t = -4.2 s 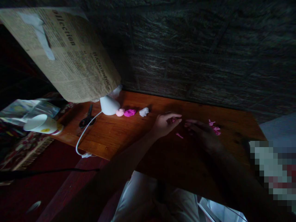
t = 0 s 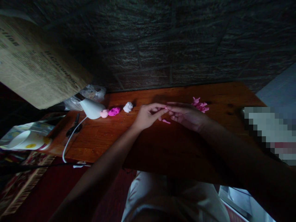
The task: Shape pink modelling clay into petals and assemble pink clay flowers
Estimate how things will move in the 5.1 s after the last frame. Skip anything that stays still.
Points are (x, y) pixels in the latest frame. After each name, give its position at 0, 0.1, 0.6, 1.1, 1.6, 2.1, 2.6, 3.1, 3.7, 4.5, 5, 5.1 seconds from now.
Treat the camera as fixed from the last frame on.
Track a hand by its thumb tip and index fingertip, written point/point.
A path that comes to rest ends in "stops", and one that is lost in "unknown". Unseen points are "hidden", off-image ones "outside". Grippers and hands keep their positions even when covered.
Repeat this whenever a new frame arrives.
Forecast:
right hand: (166, 108)/(167, 103) (166, 108)/(167, 104) (165, 109)/(165, 104) (165, 108)/(167, 103) (166, 108)/(165, 103) (165, 109)/(164, 105) (165, 107)/(162, 107) (165, 106)/(164, 108) (166, 105)/(164, 109) (166, 106)/(164, 108) (165, 107)/(164, 110) (165, 106)/(163, 110)

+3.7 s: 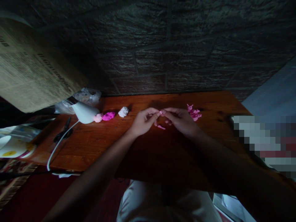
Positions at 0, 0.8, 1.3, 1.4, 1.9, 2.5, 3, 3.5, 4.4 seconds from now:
left hand: (162, 114)/(161, 116) (162, 115)/(162, 117) (160, 115)/(161, 116) (160, 115)/(162, 116) (162, 114)/(161, 116) (158, 110)/(157, 113) (159, 112)/(158, 112) (158, 110)/(156, 110) (161, 119)/(159, 117)

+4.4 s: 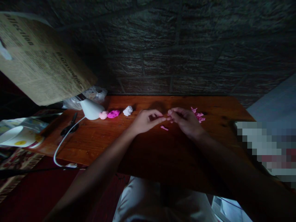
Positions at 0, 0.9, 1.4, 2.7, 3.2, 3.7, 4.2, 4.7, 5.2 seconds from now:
thin pink clay strip: (164, 128) (164, 120) (164, 118) (162, 112) (162, 112) (162, 112) (163, 114) stops
left hand: (165, 120)/(163, 118) (164, 122)/(164, 118) (165, 119)/(164, 116) (163, 116)/(162, 112) (163, 116)/(163, 112) (163, 117)/(163, 112) (164, 118)/(163, 114) stops
right hand: (167, 111)/(167, 116) (170, 110)/(170, 107) (169, 112)/(169, 108) (167, 111)/(166, 109) (168, 111)/(165, 111) (168, 113)/(167, 109) stops

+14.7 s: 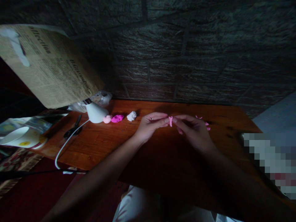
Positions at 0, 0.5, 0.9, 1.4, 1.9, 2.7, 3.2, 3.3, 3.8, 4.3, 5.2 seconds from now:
thin pink clay strip: (171, 121) (171, 121) (172, 122) (170, 120) (171, 120) (169, 117) (172, 121) (183, 116) (228, 131) (220, 133) (178, 114)
pink clay flower cluster: (206, 124) (206, 124) (206, 124) (206, 124) (206, 124) (206, 124) (206, 124) (205, 124) (202, 126) (202, 127) (169, 118)
left hand: (169, 122)/(167, 116) (170, 123)/(167, 117) (171, 123)/(167, 118) (169, 121)/(167, 115) (170, 121)/(167, 117) (169, 121)/(168, 115) (174, 129)/(172, 119) (177, 131)/(175, 122) (210, 139)/(201, 127) (203, 135)/(200, 130) (169, 125)/(168, 116)
right hand: (173, 119)/(170, 121) (171, 120)/(171, 122) (170, 121)/(170, 122) (172, 119)/(169, 119) (171, 120)/(170, 120) (168, 124)/(169, 116) (171, 124)/(171, 121) (180, 118)/(180, 115) (230, 132)/(232, 131) (225, 131)/(222, 129) (178, 116)/(180, 112)

